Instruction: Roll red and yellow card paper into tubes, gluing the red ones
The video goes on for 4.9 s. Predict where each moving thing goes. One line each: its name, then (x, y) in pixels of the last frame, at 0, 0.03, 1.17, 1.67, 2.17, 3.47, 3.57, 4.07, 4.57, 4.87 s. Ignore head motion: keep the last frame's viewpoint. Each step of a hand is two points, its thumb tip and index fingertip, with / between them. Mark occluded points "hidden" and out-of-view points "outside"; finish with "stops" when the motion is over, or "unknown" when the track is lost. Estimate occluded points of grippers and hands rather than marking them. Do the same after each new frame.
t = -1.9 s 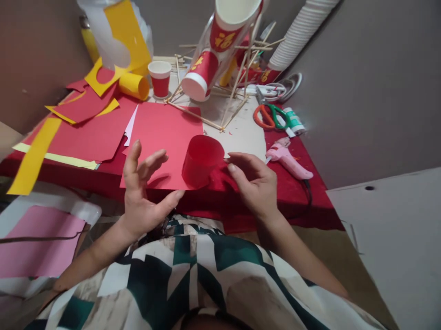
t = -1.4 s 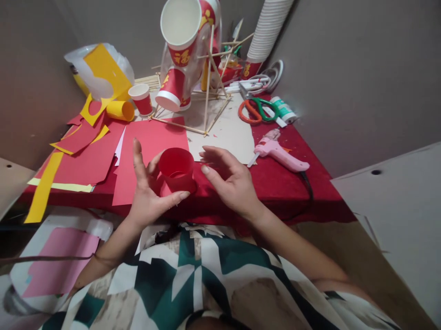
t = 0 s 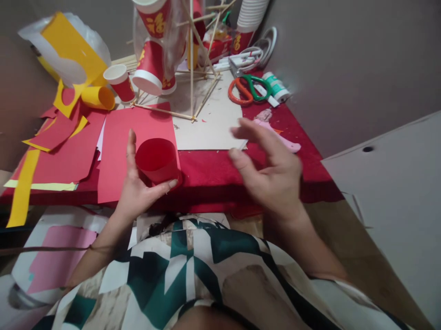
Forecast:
wide red paper tube: (158, 161) (159, 162) (163, 163) (151, 160) (91, 150) (124, 124) (135, 127) (162, 129) (178, 119) (176, 118)
pink glue gun: (279, 138) (279, 138) (260, 133) (260, 129) (259, 124) (263, 131) stops
large red card sheet: (124, 147) (124, 147) (124, 147) (124, 147) (124, 147) (124, 147) (124, 147) (124, 147) (145, 164) (146, 166)
left hand: (177, 189)/(133, 130) (177, 188)/(133, 130) (172, 181)/(128, 134) (145, 169)/(124, 139) (73, 152)/(83, 150) (119, 138)/(86, 80) (127, 140)/(91, 79) (116, 143)/(114, 97) (117, 134)/(103, 134) (116, 135)/(107, 134)
right hand: (230, 154)/(232, 123) (239, 149)/(242, 119) (259, 140)/(266, 125) unknown

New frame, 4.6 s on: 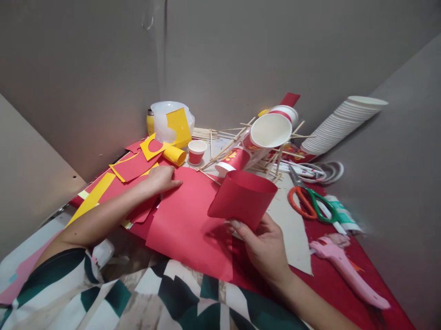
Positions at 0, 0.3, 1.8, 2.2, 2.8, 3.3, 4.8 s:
wide red paper tube: (243, 199) (242, 197) (280, 304) (280, 304) (280, 304) (234, 268) (133, 150)
large red card sheet: (191, 220) (190, 221) (166, 96) (171, 90) (180, 108) stops
left hand: (181, 184)/(172, 180) (179, 183)/(173, 180) (140, 100)/(130, 103) (148, 94)/(137, 100) (161, 105)/(152, 103) (241, 266)/(248, 265) (120, 137)/(115, 137)
right hand: (231, 218)/(233, 211) (230, 220)/(233, 215) (223, 216)/(216, 214) (224, 207)/(214, 214) (221, 205)/(213, 211) (218, 211)/(212, 215) (227, 209)/(220, 205)

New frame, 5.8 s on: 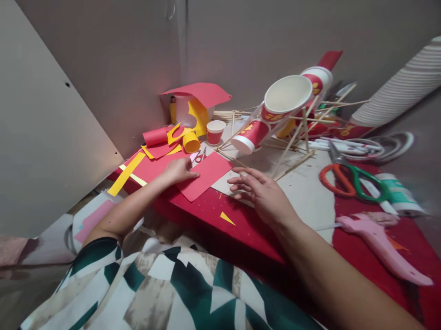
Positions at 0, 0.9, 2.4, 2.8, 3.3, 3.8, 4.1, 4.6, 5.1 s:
small red card piece: (204, 175) (234, 180) (240, 179) (237, 178) (237, 180) (237, 178) (240, 154) (252, 156) (248, 164)
left hand: (198, 175)/(191, 170) (215, 165)/(217, 159) (229, 173)/(211, 179) (222, 175)/(219, 176) (221, 174)/(217, 173) (226, 170)/(215, 171) (230, 152)/(221, 159) (244, 156)/(236, 163) (238, 162)/(234, 169)
right hand: (235, 172)/(234, 172) (257, 161)/(255, 162) (248, 172)/(245, 165) (247, 174)/(243, 166) (246, 177)/(237, 169) (251, 174)/(241, 164) (287, 152)/(277, 154) (273, 150)/(281, 176) (266, 154)/(276, 173)

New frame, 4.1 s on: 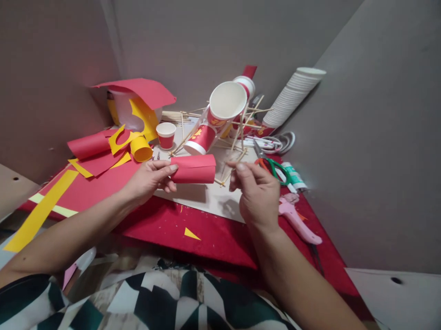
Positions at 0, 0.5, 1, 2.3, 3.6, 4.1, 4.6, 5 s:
small red card piece: (193, 169) (205, 169) (202, 175) (200, 179) (197, 180) (189, 181) (186, 183) (187, 185)
left hand: (182, 168)/(175, 174) (197, 169)/(191, 176) (193, 175)/(189, 181) (193, 178)/(185, 183) (188, 181)/(186, 190) (180, 181)/(179, 185) (180, 183)/(175, 186) (180, 185)/(179, 187)
right hand: (234, 163)/(226, 164) (223, 163)/(232, 186) (217, 166)/(227, 182) (207, 176)/(210, 180) (199, 181)/(194, 179) (193, 184)/(189, 186) (192, 184)/(187, 184) (191, 187)/(188, 190)

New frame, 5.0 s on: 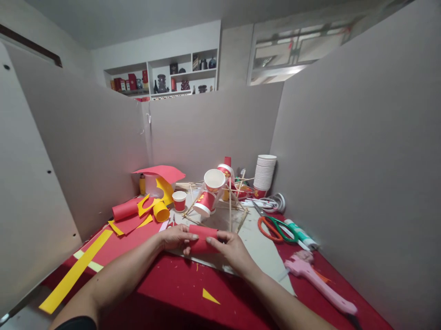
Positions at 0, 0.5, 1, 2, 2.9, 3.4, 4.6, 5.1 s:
small red card piece: (203, 239) (202, 237) (202, 234) (208, 231) (214, 228) (212, 229) (209, 221) (210, 222)
left hand: (197, 238)/(197, 244) (196, 238)/(197, 244) (197, 237)/(198, 241) (201, 232)/(199, 234) (205, 235)/(211, 232) (204, 230)/(204, 232) (200, 221)/(193, 225) (200, 221)/(195, 228)
right hand: (206, 238)/(204, 243) (205, 237)/(203, 241) (207, 234)/(202, 237) (218, 221)/(227, 244) (220, 228)/(222, 233) (218, 230)/(219, 229) (230, 219)/(223, 227) (224, 220)/(225, 238)

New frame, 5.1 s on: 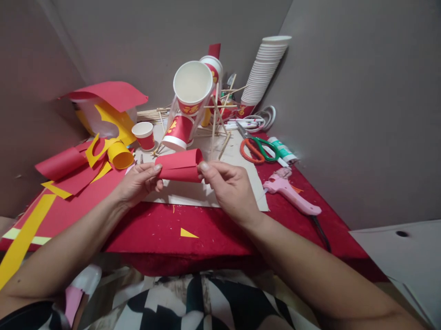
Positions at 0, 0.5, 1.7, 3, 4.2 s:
small red card piece: (179, 166) (181, 168) (176, 165) (177, 171) (183, 183)
left hand: (165, 168)/(160, 176) (170, 170)/(164, 180) (164, 167)/(163, 171) (166, 172)/(163, 175) (173, 177)/(170, 182)
right hand: (199, 162)/(201, 185) (193, 170)/(195, 178) (196, 170)/(193, 171) (217, 147)/(210, 148) (284, 199)/(287, 190)

